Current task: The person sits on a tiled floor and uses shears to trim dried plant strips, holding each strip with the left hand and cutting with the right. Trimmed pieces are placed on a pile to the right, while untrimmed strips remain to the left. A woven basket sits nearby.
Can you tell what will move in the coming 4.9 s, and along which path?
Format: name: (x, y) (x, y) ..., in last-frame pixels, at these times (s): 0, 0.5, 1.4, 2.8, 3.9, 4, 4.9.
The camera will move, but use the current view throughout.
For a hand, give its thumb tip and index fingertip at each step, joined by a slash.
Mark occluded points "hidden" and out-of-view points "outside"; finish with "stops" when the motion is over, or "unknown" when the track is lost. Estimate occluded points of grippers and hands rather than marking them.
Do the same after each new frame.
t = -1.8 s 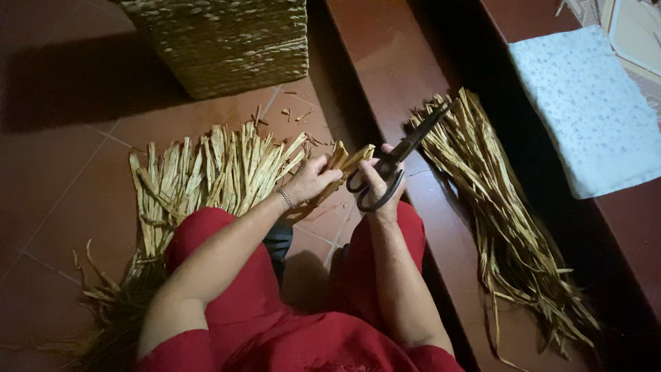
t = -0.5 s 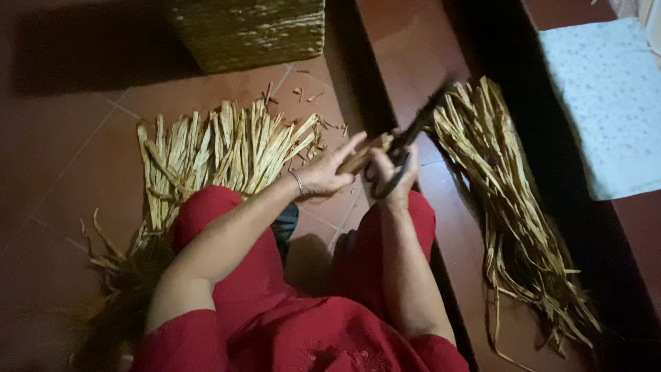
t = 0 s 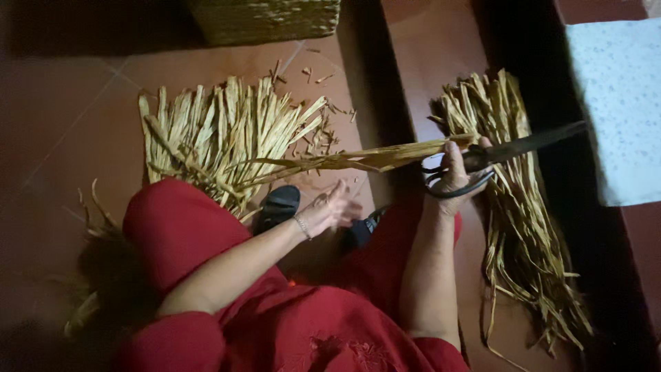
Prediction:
large black shears: (490, 156) (517, 174) (536, 196) (349, 144) (372, 144) (372, 141) (361, 143)
small bunch of dried plant strips: (356, 160) (376, 145) (367, 143) (277, 138) (285, 116) (273, 115) (272, 123)
left hand: (339, 182)/(353, 193) (251, 110)/(264, 105) (237, 6)/(253, 9) (318, 98)/(314, 65) (297, 66)/(312, 71) (289, 65)/(303, 72) (291, 94)/(299, 105)
right hand: (451, 147)/(482, 139) (492, 152)/(501, 148) (502, 177)/(517, 176) (345, 159)/(354, 134) (379, 138)/(357, 137) (385, 137)/(354, 136) (379, 137)/(342, 143)

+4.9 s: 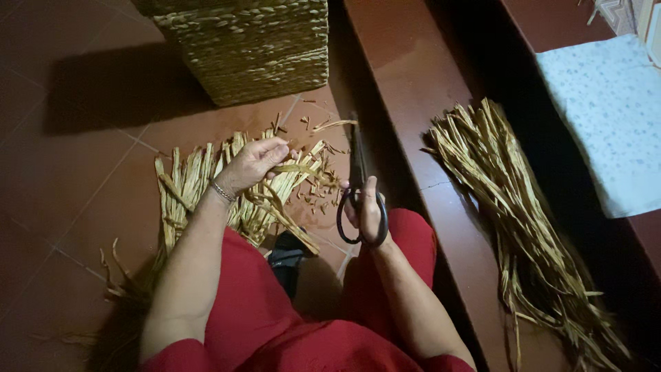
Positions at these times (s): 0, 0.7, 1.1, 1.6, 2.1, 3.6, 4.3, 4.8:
large black shears: (358, 184) (356, 189) (354, 182) (367, 182) (363, 181) (350, 185) (374, 178) (386, 174)
small bunch of dried plant strips: (274, 176) (253, 170) (256, 172) (259, 173) (257, 172) (280, 176) (303, 170) (320, 201)
left hand: (289, 148)/(297, 157) (265, 129)/(268, 123) (268, 136)/(274, 134) (278, 138)/(284, 138) (274, 134)/(279, 132) (294, 151)/(306, 140) (298, 135)/(330, 137) (347, 189)/(359, 158)
right hand: (374, 177)/(341, 186) (371, 189)/(341, 187) (367, 184)/(339, 180) (377, 182)/(349, 185) (382, 183)/(348, 175) (374, 189)/(336, 181) (344, 192)/(357, 174) (352, 183)/(369, 168)

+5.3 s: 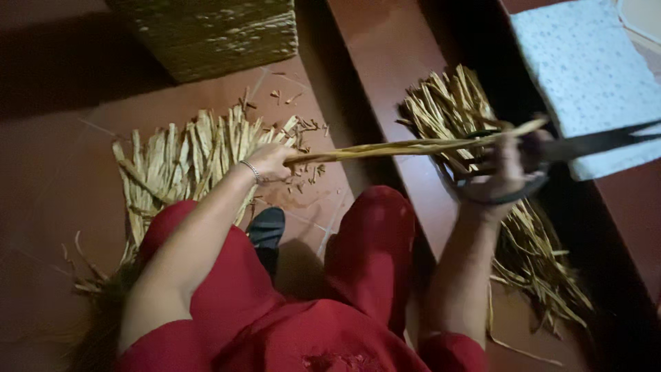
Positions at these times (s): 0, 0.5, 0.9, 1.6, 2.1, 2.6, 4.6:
large black shears: (542, 155) (649, 332) (588, 300) (593, 310) (492, 211) (382, 105) (369, 107)
small bunch of dried plant strips: (377, 150) (478, 187) (487, 197) hidden hidden hidden hidden
small bunch of dried plant strips: hidden hidden hidden hidden (150, 182) (160, 227) (1, 272)
left hand: (287, 172)/(303, 161) (374, 115)/(374, 116) (404, 130)/(422, 117) (245, 159)/(241, 154) (202, 180)/(195, 183) (191, 229)/(185, 222) outside
right hand: (510, 138)/(525, 131) (653, 279)/outside (578, 271)/(604, 285) (598, 255)/(609, 266) unknown

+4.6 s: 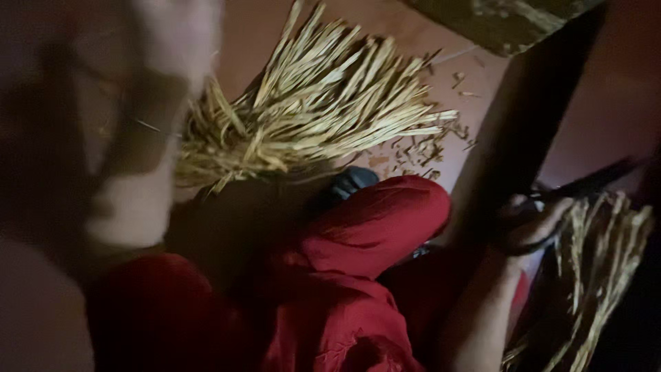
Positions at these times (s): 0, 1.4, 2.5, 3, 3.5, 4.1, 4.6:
large black shears: (558, 199) (496, 184) (522, 194) (512, 193) (531, 199) (516, 192) (491, 181)
small bunch of dried plant strips: (210, 103) (408, 153) (344, 135) (384, 135) (374, 163) (416, 146) (423, 134)
left hand: outside (454, 148)/(457, 147) (387, 122)/(384, 118) (393, 139)/(398, 135) (379, 166)/(392, 154) (445, 149)/(444, 150) (450, 136)/(445, 138)
right hand: (570, 202)/(538, 190) (501, 191)/(479, 176) (542, 195)/(508, 183) (508, 177)/(493, 179) (498, 190)/(523, 181) (512, 188)/(495, 184) (493, 190)/(487, 171)

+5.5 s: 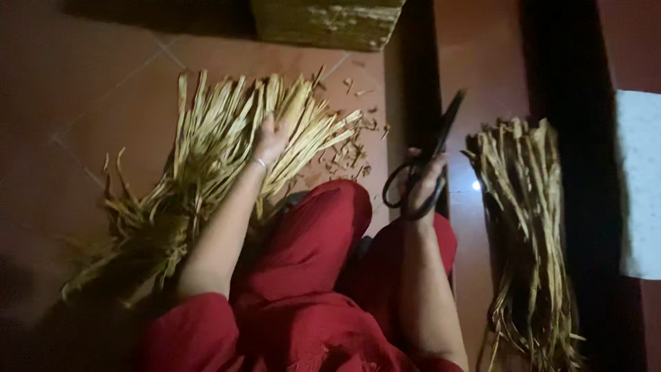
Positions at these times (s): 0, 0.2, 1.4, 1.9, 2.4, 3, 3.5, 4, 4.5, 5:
large black shears: (432, 163) (431, 161) (415, 154) (414, 155) (387, 150) (387, 151) (405, 155) (398, 157) (408, 155) (424, 158)
small bunch of dried plant strips: (271, 139) (261, 140) (294, 185) (327, 174) (315, 136) (319, 139) (324, 142) (347, 155) (332, 175) (295, 183)
left hand: (292, 117)/(286, 116) (286, 127)/(273, 124) (302, 195)/(302, 185) (344, 177)/(340, 181) (337, 134)/(338, 133) (339, 137)/(340, 135) (341, 145)/(342, 144) (354, 157)/(355, 139) (357, 174)/(367, 148) (318, 183)/(343, 179)
right hand: (446, 157)/(409, 155) (449, 158)/(410, 154) (384, 156)/(393, 146) (378, 159)/(397, 140) (392, 156)/(375, 148) (390, 157)/(373, 150) (414, 156)/(386, 158) (368, 165)/(374, 150) (376, 158)/(384, 152) (408, 150)/(417, 143)

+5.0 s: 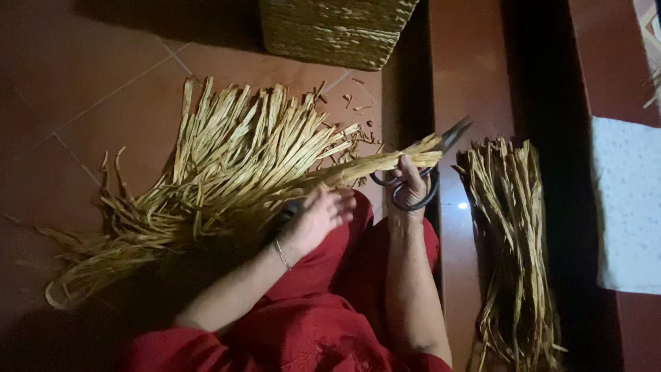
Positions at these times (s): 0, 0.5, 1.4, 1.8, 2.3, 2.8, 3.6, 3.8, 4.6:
large black shears: (421, 167) (456, 172) (491, 193) (503, 207) (486, 204) (424, 188) (398, 179) (398, 181) (406, 184)
small bunch of dried plant strips: (299, 186) (316, 163) (340, 135) (355, 125) (327, 155) (298, 153) (307, 150) stops
left hand: (322, 187)/(345, 185) (215, 154)/(229, 150) (215, 70)/(228, 68) (217, 11)/(228, 10) (292, 55)/(300, 65) (335, 104)/(337, 111) (354, 125)/(349, 124) (356, 129)/(350, 128) (355, 144)/(353, 139)
right hand: (407, 159)/(415, 154) (450, 161)/(449, 162) (488, 175)/(487, 173) (494, 189)/(491, 187) (496, 184)/(505, 181) (426, 185)/(413, 172) (405, 188)/(386, 176) (400, 188)/(384, 180) (418, 188)/(390, 175)

